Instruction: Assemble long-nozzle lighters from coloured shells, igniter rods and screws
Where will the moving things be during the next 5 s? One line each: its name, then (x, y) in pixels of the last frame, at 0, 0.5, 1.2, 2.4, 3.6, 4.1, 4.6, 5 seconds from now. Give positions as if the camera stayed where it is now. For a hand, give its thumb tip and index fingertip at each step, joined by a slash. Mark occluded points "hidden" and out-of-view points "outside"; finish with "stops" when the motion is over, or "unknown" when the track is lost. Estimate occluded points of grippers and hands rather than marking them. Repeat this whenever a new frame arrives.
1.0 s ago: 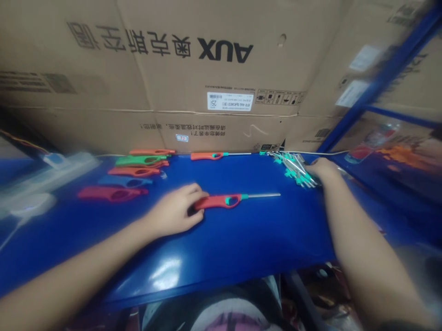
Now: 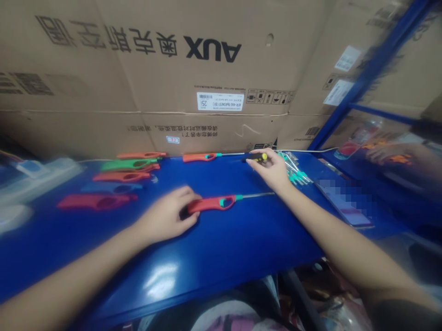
red long-nozzle lighter: (218, 203) (221, 205) (217, 207) (222, 208) (231, 210) stops
black and yellow screwdriver: (257, 157) (249, 158) (187, 167) (227, 180) (239, 182) (235, 189) (239, 191) (239, 189)
small silver screw: hidden hidden hidden (195, 188) (207, 192) (207, 200) (208, 211) (208, 208)
left hand: (198, 212)/(203, 203) (201, 215)/(206, 205) (203, 217)/(206, 207) (210, 225)/(210, 207) (209, 208)/(214, 203) (205, 200)/(210, 202) (208, 206)/(209, 209) (211, 212)/(209, 212)
right hand: (248, 160)/(251, 155) (241, 164)/(244, 162) (176, 171)/(176, 174) (221, 182)/(219, 185) (247, 177)/(245, 178) (243, 184)/(240, 185) (249, 180)/(247, 183) (249, 179)/(246, 181)

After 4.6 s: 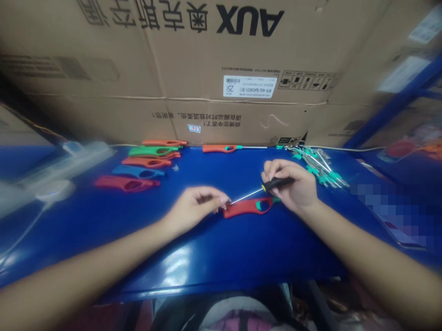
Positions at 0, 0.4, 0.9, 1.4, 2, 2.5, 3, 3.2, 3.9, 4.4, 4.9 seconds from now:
black and yellow screwdriver: (264, 188) (264, 186) (263, 186) (257, 177) (257, 178) (257, 184) (257, 187) (257, 188) (257, 191) (254, 189) (240, 182)
small silver screw: (229, 204) (229, 201) (229, 202) (229, 204) (229, 206) (229, 209) (230, 214) (231, 215) (231, 217) hidden hidden
left hand: (228, 199)/(229, 202) (231, 206)/(229, 205) (231, 206)/(229, 206) (232, 209)/(228, 211) (232, 211)/(229, 213) (230, 220)/(238, 201) (231, 226)/(240, 208) (232, 228)/(240, 209) (234, 228)/(241, 211) (234, 227)/(241, 210) (234, 221)/(242, 210)
right hand: (277, 177)/(275, 180) (277, 175)/(274, 177) (275, 175)/(272, 177) (267, 166)/(265, 157) (263, 167)/(266, 160) (258, 181)/(262, 163) (253, 189)/(256, 170) (253, 191)/(256, 170) (251, 197)/(254, 175) (248, 200)/(254, 166) (242, 197)/(221, 169)

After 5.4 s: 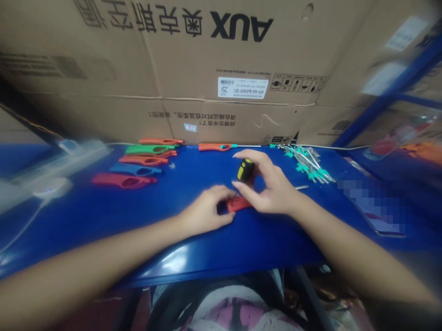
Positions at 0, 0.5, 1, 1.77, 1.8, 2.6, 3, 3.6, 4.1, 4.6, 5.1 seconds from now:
black and yellow screwdriver: (244, 174) (245, 176) (246, 178) (251, 178) (249, 178) (245, 177) (244, 179) (244, 180) (250, 182) (242, 181) (244, 182)
right hand: (238, 186)/(235, 158) (239, 188)/(236, 160) (236, 187)/(235, 159) (241, 182)/(235, 163) (244, 180)/(235, 160) (248, 175)/(234, 157) (248, 178)/(235, 153) (242, 187)/(233, 165) (246, 185)/(237, 166) (253, 182)/(233, 166) (246, 183)/(236, 171)

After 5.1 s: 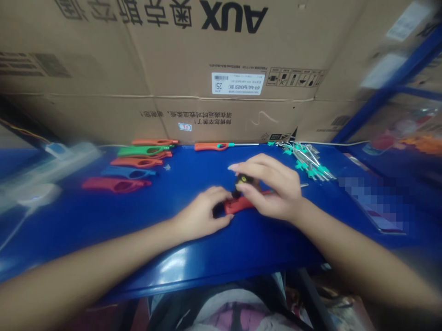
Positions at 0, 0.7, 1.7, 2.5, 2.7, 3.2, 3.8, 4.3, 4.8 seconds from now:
right hand: (243, 185)/(232, 172) (250, 170)/(232, 158) (248, 175)/(237, 161) (236, 189)/(226, 168) (246, 180)/(223, 163) (235, 190)/(229, 170) (246, 182)/(226, 168) (247, 178)/(227, 162) (238, 187)/(228, 169)

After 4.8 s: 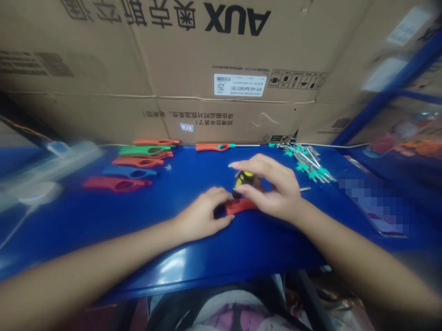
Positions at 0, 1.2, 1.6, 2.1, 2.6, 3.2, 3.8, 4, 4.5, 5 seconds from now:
red long-nozzle lighter: (246, 204) (244, 204) (243, 205) (243, 205) (236, 207) (230, 187) (218, 155) stops
black and yellow screwdriver: (241, 183) (236, 185) (236, 187) (236, 186) (246, 190) (260, 152) hidden hidden hidden (282, 159)
left hand: (232, 215)/(236, 206) (233, 215)/(236, 206) (233, 216)/(235, 206) (234, 216)/(236, 206) (235, 215)/(236, 205) (212, 197)/(222, 186) (201, 160)/(204, 156) (201, 157)/(203, 153) (204, 167)/(205, 159) (160, 163)/(159, 160)
right hand: (239, 187)/(230, 169) (243, 186)/(223, 170) (244, 188)/(223, 175) (245, 187)/(222, 172) (229, 199)/(228, 183) (250, 161)/(250, 149) (275, 149)/(270, 150) (277, 154)/(272, 148) (277, 162)/(273, 156) (252, 172)/(262, 177)

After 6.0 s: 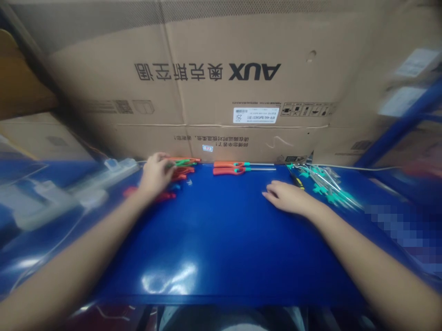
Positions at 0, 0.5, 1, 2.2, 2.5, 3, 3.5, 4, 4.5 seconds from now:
green lighter shell half: (180, 164) (231, 197) (242, 206) (249, 203) (245, 235) (243, 229) stops
left hand: (175, 166)/(175, 167) (219, 199)/(222, 198) (227, 216)/(234, 198) (226, 215)/(229, 206) (227, 216)/(232, 206) (228, 222)/(232, 208) (226, 230)/(239, 224) (219, 222)/(236, 217) (213, 222)/(230, 220)
right hand: (264, 193)/(273, 200) (252, 208)/(245, 193) (252, 226)/(262, 222) (263, 203)/(272, 210) (258, 228)/(270, 230) (256, 224)/(254, 217) (255, 222)/(255, 221) (308, 173)/(313, 170) (321, 182)/(323, 180)

